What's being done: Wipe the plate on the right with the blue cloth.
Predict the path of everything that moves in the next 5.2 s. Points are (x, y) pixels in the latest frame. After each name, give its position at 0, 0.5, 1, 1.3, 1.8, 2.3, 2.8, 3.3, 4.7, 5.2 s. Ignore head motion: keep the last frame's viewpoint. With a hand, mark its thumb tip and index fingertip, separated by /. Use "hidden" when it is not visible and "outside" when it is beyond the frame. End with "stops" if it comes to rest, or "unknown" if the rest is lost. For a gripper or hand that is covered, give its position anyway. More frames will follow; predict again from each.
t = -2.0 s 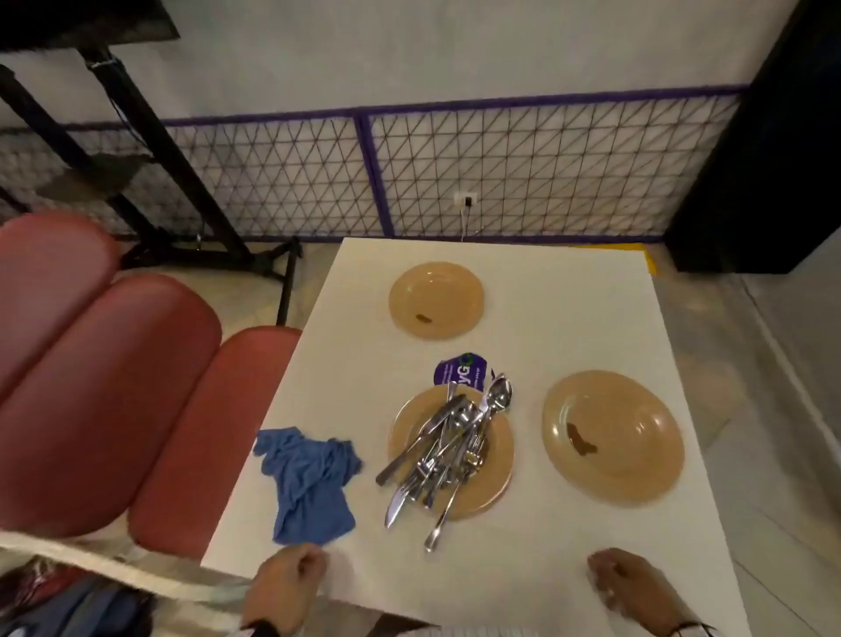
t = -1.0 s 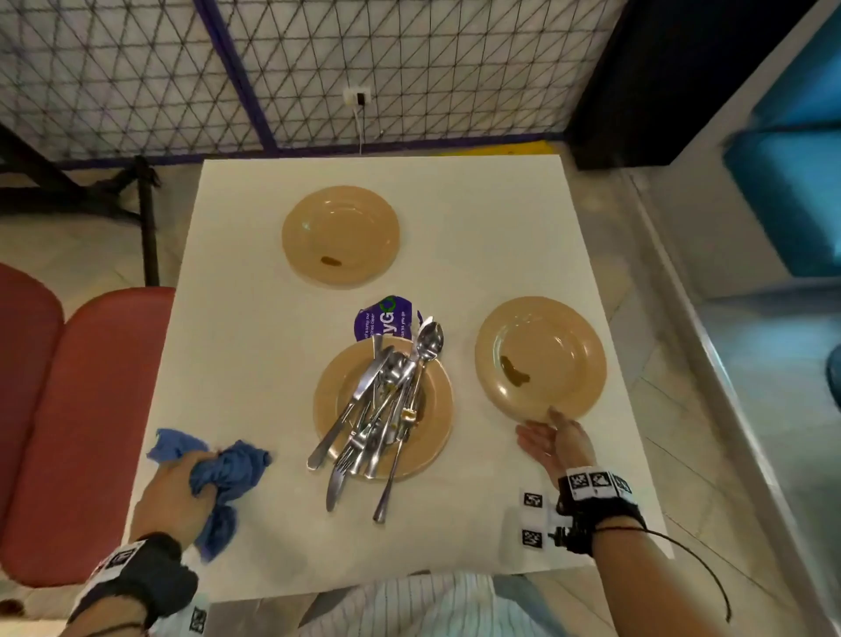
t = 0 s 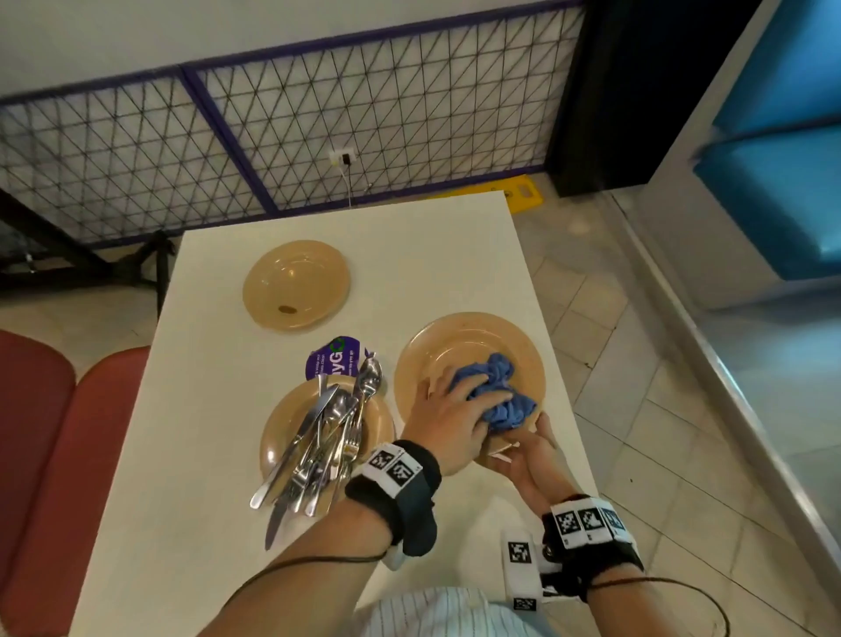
blue cloth: (494, 391) (417, 378) (464, 400) (386, 336) (370, 337) (360, 329) (318, 330) (368, 355) (444, 387) (446, 355)
tan plate: (469, 377) (437, 400) (443, 371) (411, 398) (411, 390) (401, 381) (411, 369) hidden hidden hidden
left hand: (485, 417)/(508, 387) (396, 400)/(399, 372) (433, 444)/(464, 391) (379, 367)/(387, 310) (361, 369)/(371, 310) (354, 356)/(357, 304) (306, 353)/(313, 317) (359, 377)/(357, 322) (420, 422)/(445, 388) (437, 377)/(449, 331)
right hand: (497, 433)/(504, 396) (481, 441)/(474, 392) (492, 415)/(479, 369) (459, 435)/(440, 385) (459, 425)/(442, 376) (446, 416)/(428, 365) (458, 393)/(446, 349) unknown

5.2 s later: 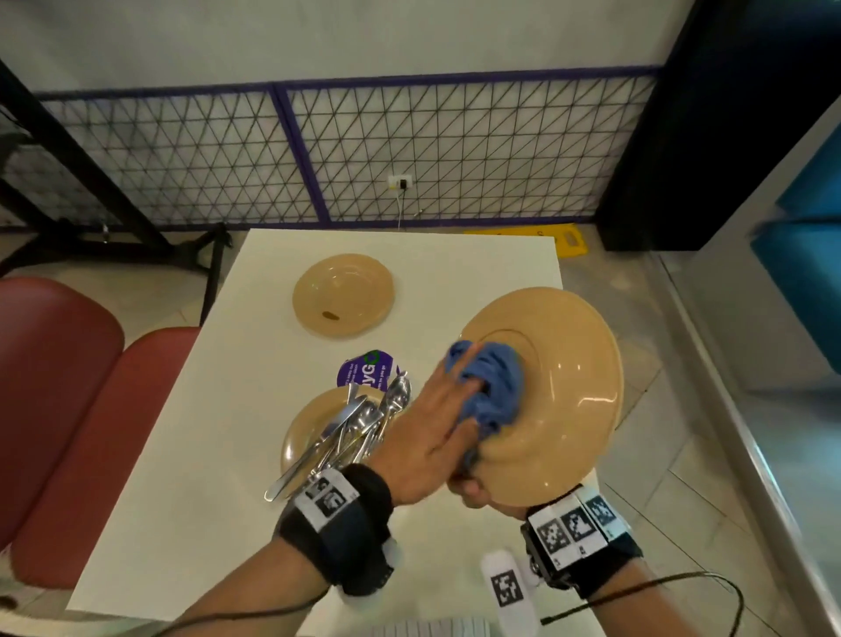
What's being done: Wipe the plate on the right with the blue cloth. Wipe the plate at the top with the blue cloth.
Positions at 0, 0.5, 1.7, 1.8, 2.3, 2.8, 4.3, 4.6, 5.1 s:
blue cloth: (488, 387) (432, 471) (316, 432) (306, 416) (268, 352) (260, 352) (356, 378) (425, 388) (416, 386)
tan plate: hidden (457, 401) (506, 442) stops
tan plate: (343, 296) (343, 296) (343, 296) (343, 296) (343, 296) (340, 296) (392, 391) (376, 373) (381, 355)
left hand: (476, 408)/(493, 365) (432, 411)/(454, 433) (322, 429)/(324, 415) (306, 418)/(307, 402) (271, 359)/(275, 345) (260, 355)/(261, 336) (340, 421)/(350, 359) (414, 440)/(431, 383) (416, 435)/(423, 378)

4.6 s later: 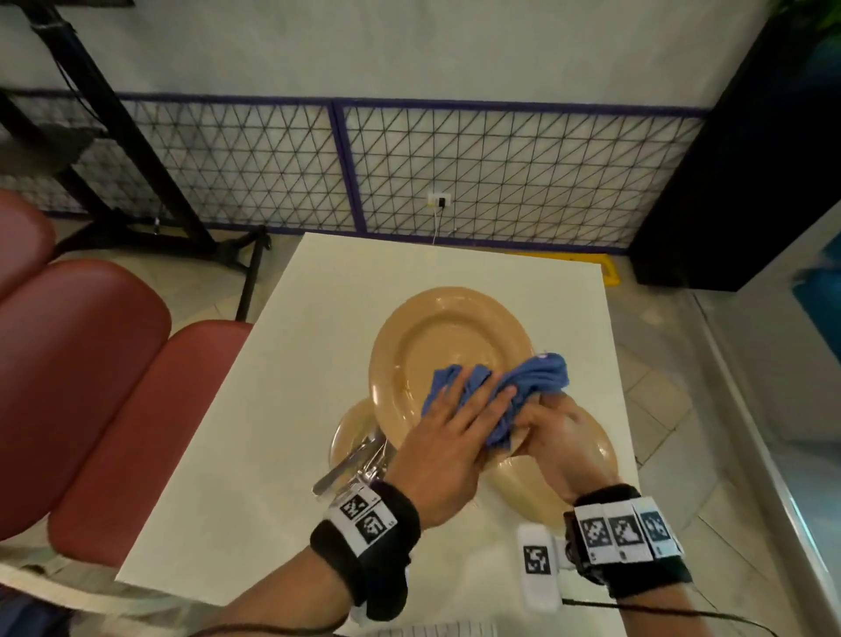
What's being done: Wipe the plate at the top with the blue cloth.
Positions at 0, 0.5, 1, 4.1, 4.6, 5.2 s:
blue cloth: (499, 394) (491, 391) (498, 410) (381, 380) (286, 346) (260, 427)
tan plate: (451, 376) (459, 358) (478, 366) (408, 349) (375, 302) (375, 307)
left hand: (484, 444)/(507, 390) (488, 440)/(500, 384) (494, 457)/(503, 403) (372, 336)/(398, 345) (278, 331)/(289, 326) (267, 411)/(271, 409)
right hand: (506, 416)/(488, 385) (508, 408)/(493, 372) (532, 412)/(513, 375) (413, 341)/(418, 371) (399, 310)/(411, 319) (440, 329)/(430, 327)

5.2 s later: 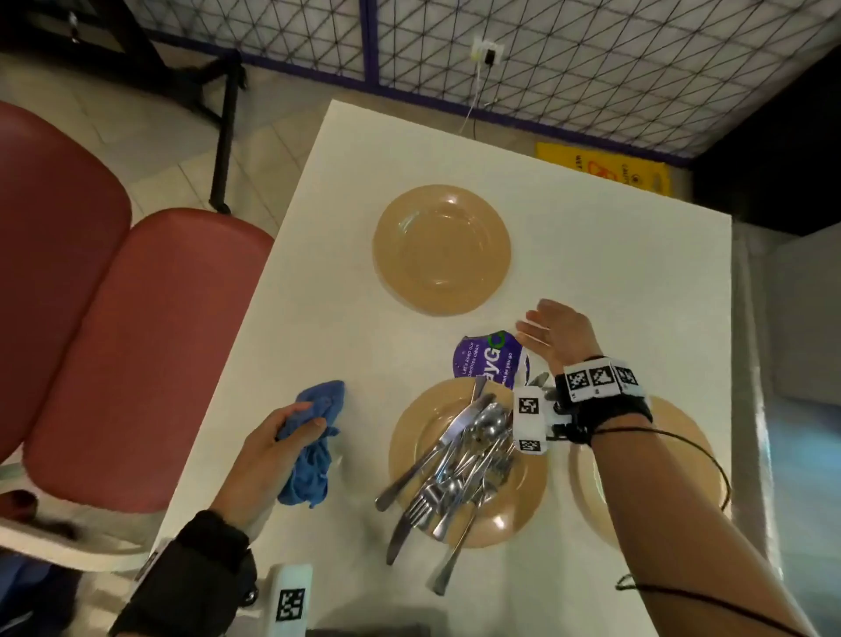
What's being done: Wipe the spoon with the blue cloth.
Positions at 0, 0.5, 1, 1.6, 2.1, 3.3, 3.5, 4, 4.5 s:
blue cloth: (311, 443) (331, 516) (313, 544) (335, 538) (576, 495) (611, 525) (569, 538) (483, 511) (370, 456)
metal spoon: (515, 433) (515, 433) (511, 428) (543, 423) (592, 466) (612, 589) (594, 609) (538, 561) (408, 537)
left hand: (321, 421)/(322, 412) (336, 529)/(343, 486) (321, 540)/(323, 516) (342, 525)/(346, 497) (587, 509)/(580, 430) (613, 543)/(598, 462) (551, 538)/(573, 495) (487, 517)/(475, 466) (374, 442)/(341, 394)
right hand: (546, 309)/(535, 307) (555, 411)/(564, 400) (533, 397)/(533, 395) (583, 393)/(576, 390) (624, 417)/(620, 422) (619, 515)/(623, 520) (596, 538)/(601, 548) (548, 569)/(543, 605) (426, 544)/(422, 594)

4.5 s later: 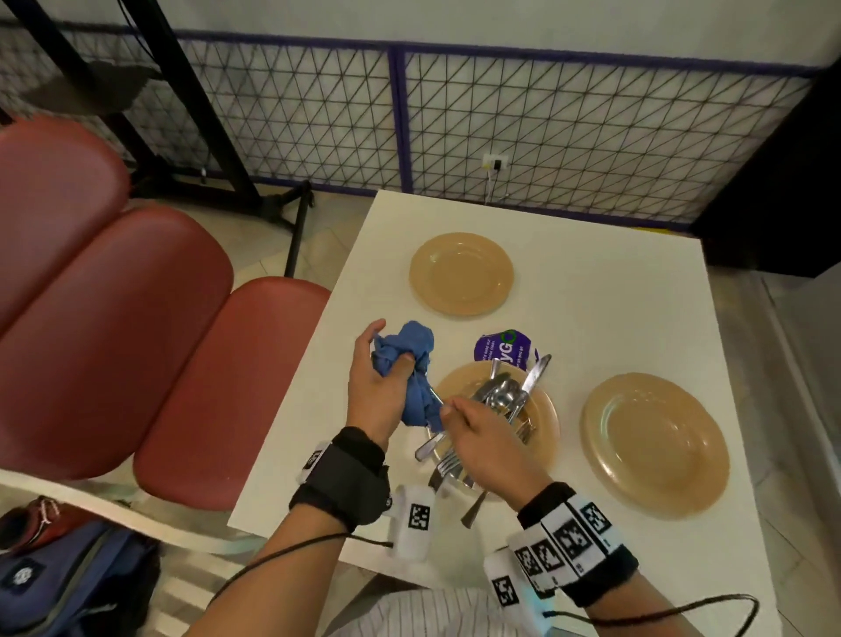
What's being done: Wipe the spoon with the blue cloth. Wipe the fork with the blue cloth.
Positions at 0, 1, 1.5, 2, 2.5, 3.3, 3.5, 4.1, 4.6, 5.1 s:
blue cloth: (407, 368) (458, 392) (535, 487) (509, 503) (447, 476) (411, 427) (405, 418) (429, 413) (495, 381) (495, 353)
metal spoon: (432, 393) (460, 394) (571, 450) (613, 460) (550, 502) (551, 487) stops
metal fork: (494, 481) (494, 481) (494, 481) (494, 481) (494, 481) (494, 481) (498, 474) (521, 471) (502, 446) (502, 425)
left hand: (410, 354)/(388, 325) (463, 392)/(467, 380) (533, 484)/(540, 425) (516, 496)/(524, 469) (452, 464)/(448, 422) (414, 454)/(418, 401) (411, 439)/(415, 395) (436, 425)/(441, 387) (510, 388)/(499, 362) (496, 335)/(496, 328)
right hand: (445, 402)/(443, 429) (468, 410)/(464, 420) (611, 419)/(597, 426) (665, 430)/(651, 430) (583, 467)/(572, 461) (471, 485)/(479, 515) (472, 493)/(474, 515) (511, 498)/(509, 520) (495, 452)/(493, 473) (503, 440)/(506, 466)

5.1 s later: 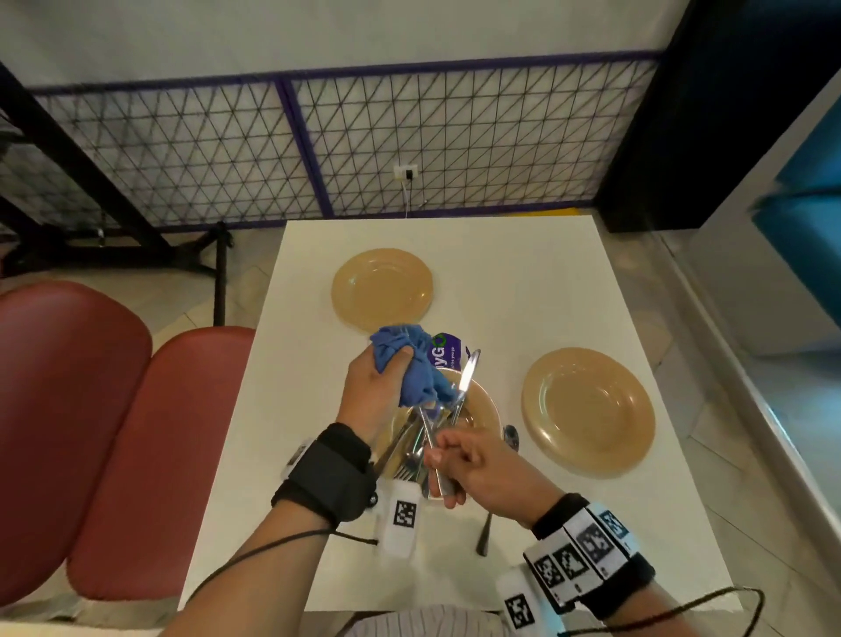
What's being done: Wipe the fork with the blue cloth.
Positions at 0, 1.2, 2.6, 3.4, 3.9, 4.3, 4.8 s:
blue cloth: (411, 364) (319, 360) (484, 468) (398, 500) (372, 485) (343, 467) (321, 455)
metal fork: (427, 433) (436, 409) (528, 417) (527, 494) (505, 528) stops
left hand: (407, 347)/(408, 340) (302, 366)/(311, 344) (491, 458)/(492, 466) (407, 489)/(409, 482) (379, 475)/(378, 470) (351, 461)/(350, 450) (326, 451)/(327, 439)
right hand: (429, 448)/(436, 472) (454, 451)/(446, 467) (540, 375)/(529, 375) (525, 443)/(519, 451) (511, 426)/(502, 419) (436, 443)/(421, 427) (427, 447)/(417, 443)

